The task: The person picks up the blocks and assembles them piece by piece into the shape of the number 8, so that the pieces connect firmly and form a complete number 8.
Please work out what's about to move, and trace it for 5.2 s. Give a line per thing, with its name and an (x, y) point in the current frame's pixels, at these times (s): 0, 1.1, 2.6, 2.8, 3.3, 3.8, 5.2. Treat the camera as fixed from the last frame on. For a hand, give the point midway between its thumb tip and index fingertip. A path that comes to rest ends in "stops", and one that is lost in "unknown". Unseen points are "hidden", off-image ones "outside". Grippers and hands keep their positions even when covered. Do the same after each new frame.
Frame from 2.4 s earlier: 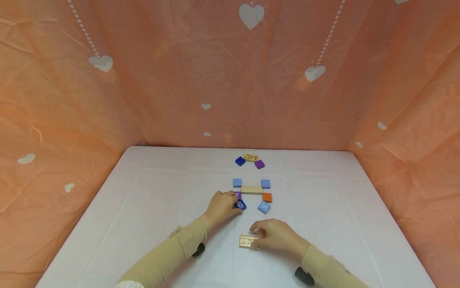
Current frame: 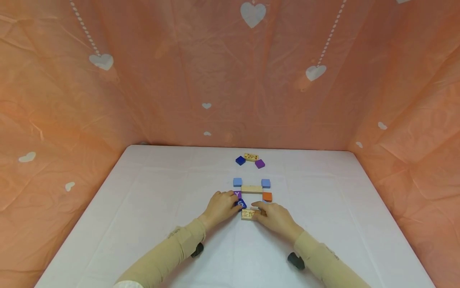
left hand: (236, 206) (237, 208) (233, 201) (232, 198) stops
right hand: (249, 211) (254, 216) (266, 178) (267, 174) (266, 169) (261, 167) (262, 169)

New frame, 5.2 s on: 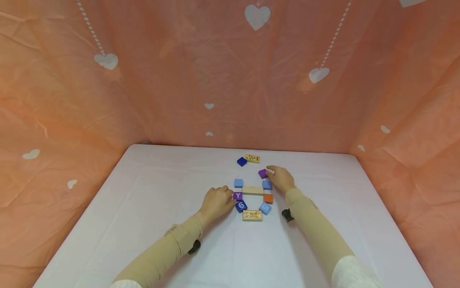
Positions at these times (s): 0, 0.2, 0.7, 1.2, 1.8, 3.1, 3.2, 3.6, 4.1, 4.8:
plain dark blue square block: (242, 162) (242, 162) (242, 162) (242, 162) (242, 162) (243, 161) (243, 161) (242, 164) (245, 167) (245, 174)
left hand: (231, 199) (230, 200) (230, 201) (231, 198) (231, 176) (240, 163) (240, 164) (240, 166) (241, 166) (241, 174)

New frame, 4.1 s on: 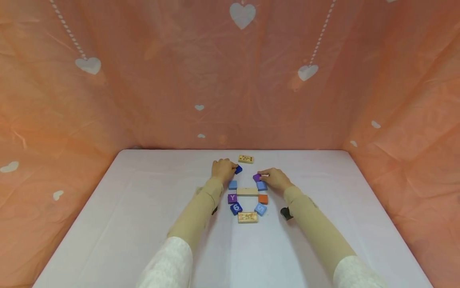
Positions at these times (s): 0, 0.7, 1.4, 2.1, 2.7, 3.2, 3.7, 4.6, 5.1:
left hand: (234, 168) (234, 176) stops

